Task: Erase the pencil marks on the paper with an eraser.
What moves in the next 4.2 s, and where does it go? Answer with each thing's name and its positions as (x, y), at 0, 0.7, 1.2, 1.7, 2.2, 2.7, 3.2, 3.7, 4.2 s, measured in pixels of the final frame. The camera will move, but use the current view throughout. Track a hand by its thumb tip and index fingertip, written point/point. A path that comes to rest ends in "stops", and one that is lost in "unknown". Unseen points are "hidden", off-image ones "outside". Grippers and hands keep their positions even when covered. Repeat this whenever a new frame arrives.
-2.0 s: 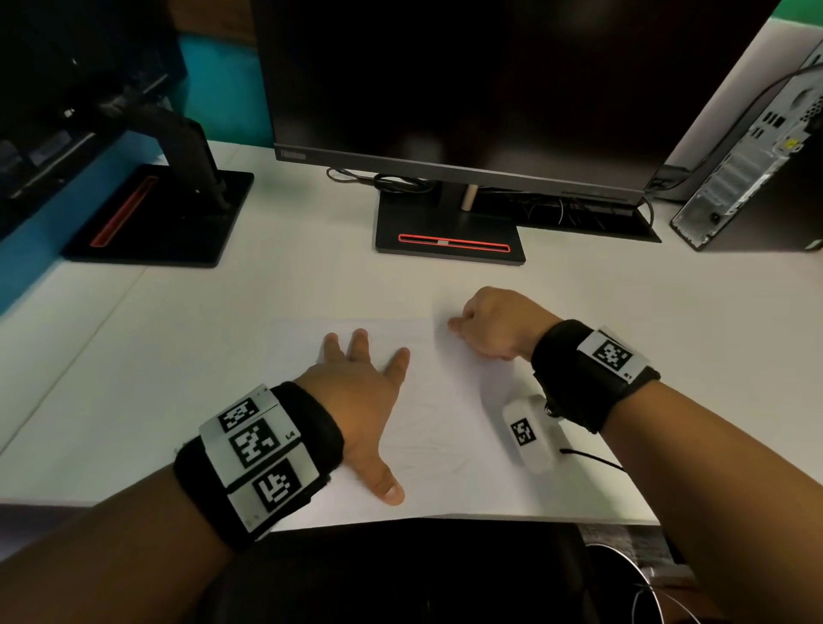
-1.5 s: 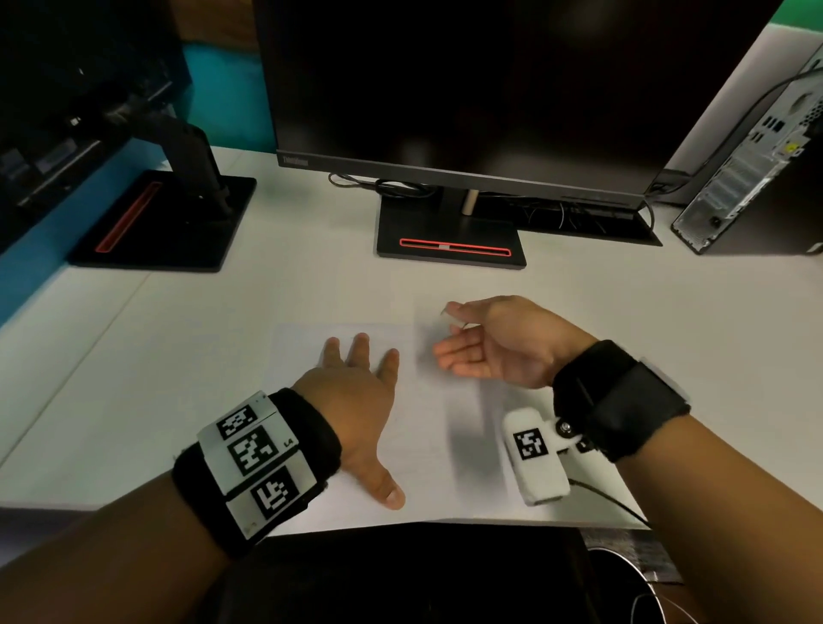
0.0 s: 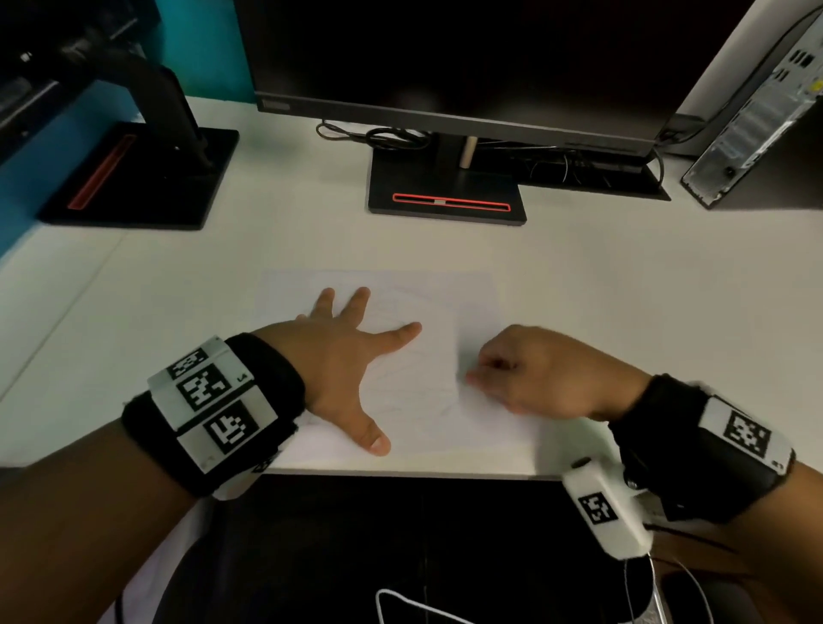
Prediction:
right hand: (465, 370)/(501, 398) (462, 408)/(503, 431) (453, 399)/(489, 426) (453, 384)/(487, 410) (439, 396)/(477, 424) (433, 408)/(474, 433) (444, 396)/(485, 421) (457, 376)/(499, 403) (451, 373)/(493, 398)

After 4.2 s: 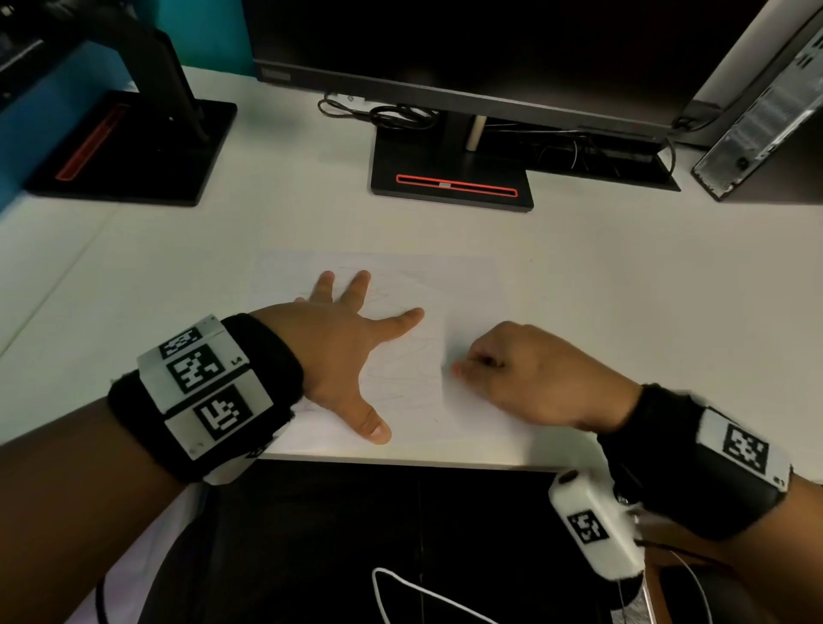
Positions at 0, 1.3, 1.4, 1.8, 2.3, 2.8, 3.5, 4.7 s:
right hand: (453, 360)/(495, 387) (425, 386)/(469, 413) (435, 364)/(480, 392) (430, 366)/(476, 392) (433, 344)/(476, 371) (430, 339)/(474, 368) (414, 358)/(460, 384) (436, 334)/(480, 358)

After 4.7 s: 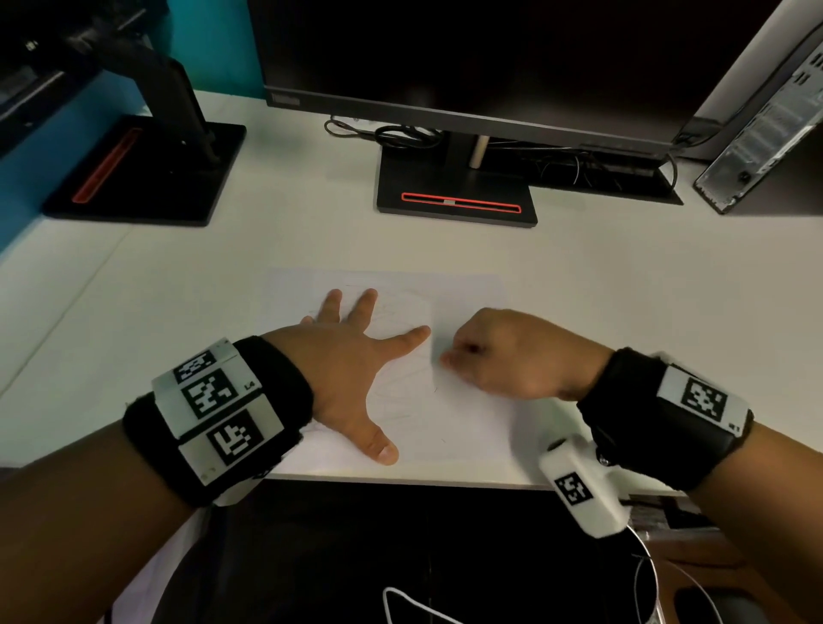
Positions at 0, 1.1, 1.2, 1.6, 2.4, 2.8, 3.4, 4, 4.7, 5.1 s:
left hand: (390, 465)/(424, 325) (392, 464)/(423, 324) (391, 461)/(424, 323) (390, 462)/(423, 323) (388, 463)/(398, 309) (387, 461)/(398, 311) (370, 422)/(393, 297) stops
right hand: (443, 351)/(487, 375) (441, 327)/(487, 351) (427, 350)/(475, 372) (433, 331)/(479, 353) (430, 336)/(472, 360) (442, 305)/(479, 332) (438, 314)/(471, 344) (435, 305)/(473, 332) (428, 301)/(463, 329) (432, 284)/(462, 311)

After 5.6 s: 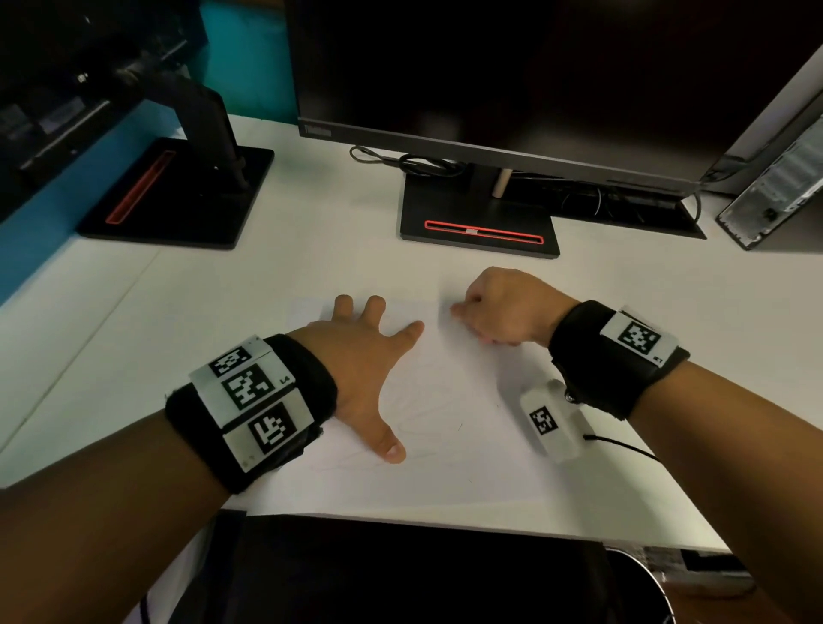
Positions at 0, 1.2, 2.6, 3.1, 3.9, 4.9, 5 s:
small white eraser: hidden hidden (621, 348) (563, 363) (501, 322) hidden hidden
white paper sheet with pencil marks: (400, 401) (398, 404) (407, 405) (408, 410) (406, 411) (410, 420) (410, 418)
left hand: (394, 463)/(416, 323) (392, 465)/(408, 322) (384, 488)/(404, 326) (386, 496)/(406, 332) (383, 504)/(409, 335) (413, 467)/(424, 331) (412, 464)/(430, 327)
right hand: (453, 303)/(477, 335) (440, 309)/(469, 339) (616, 344)/(609, 361) (557, 361)/(541, 381) (504, 318)/(470, 339) (455, 337)/(465, 362) (467, 324)/(475, 354)

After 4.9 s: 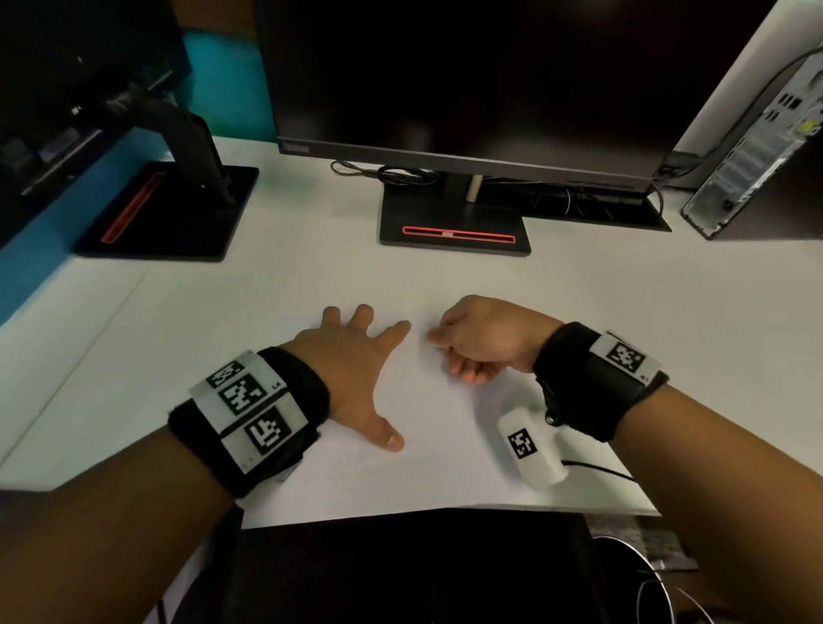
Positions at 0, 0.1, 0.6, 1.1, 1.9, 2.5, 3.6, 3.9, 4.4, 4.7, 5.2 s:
right hand: (432, 331)/(442, 354) (443, 319)/(451, 346) (431, 331)/(452, 357) (453, 338)/(477, 366) (439, 320)/(459, 351) (422, 314)/(449, 339) (410, 313)/(443, 339) (402, 320)/(437, 343) (414, 323)/(449, 346) (410, 344)/(449, 362) (419, 343)/(457, 359)

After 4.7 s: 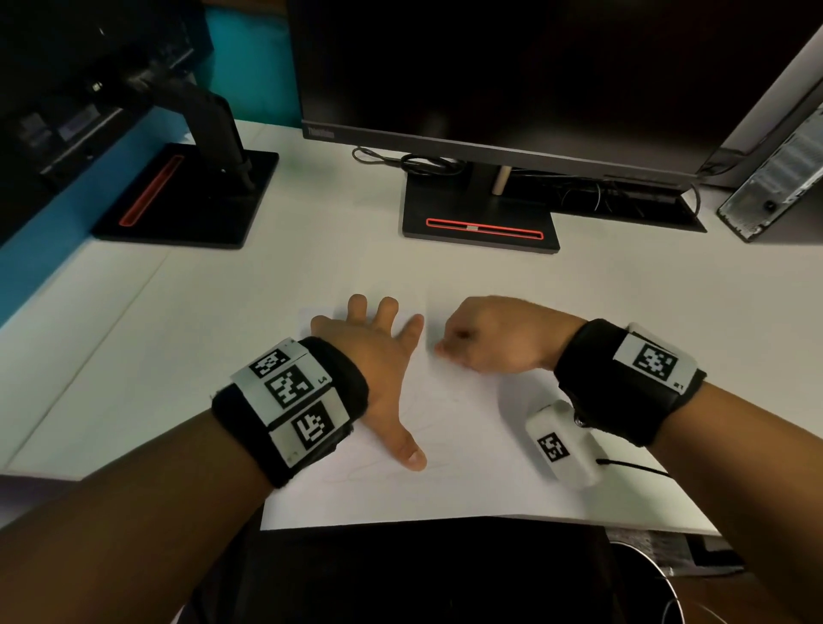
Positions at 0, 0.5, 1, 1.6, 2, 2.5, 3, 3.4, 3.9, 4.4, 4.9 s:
small white eraser: hidden (448, 350) (443, 374) (441, 383) (449, 365) (462, 395) (447, 417) (455, 393) (426, 421) (417, 400) (430, 360)
right hand: (434, 342)/(475, 362) (443, 342)/(483, 359) (438, 361)/(476, 376) (437, 371)/(472, 385) (447, 359)/(485, 375) (459, 381)/(499, 396) (447, 407)/(488, 422) (450, 384)/(488, 402) (427, 413)/(471, 424) (419, 397)/(455, 412) (426, 354)/(461, 374)

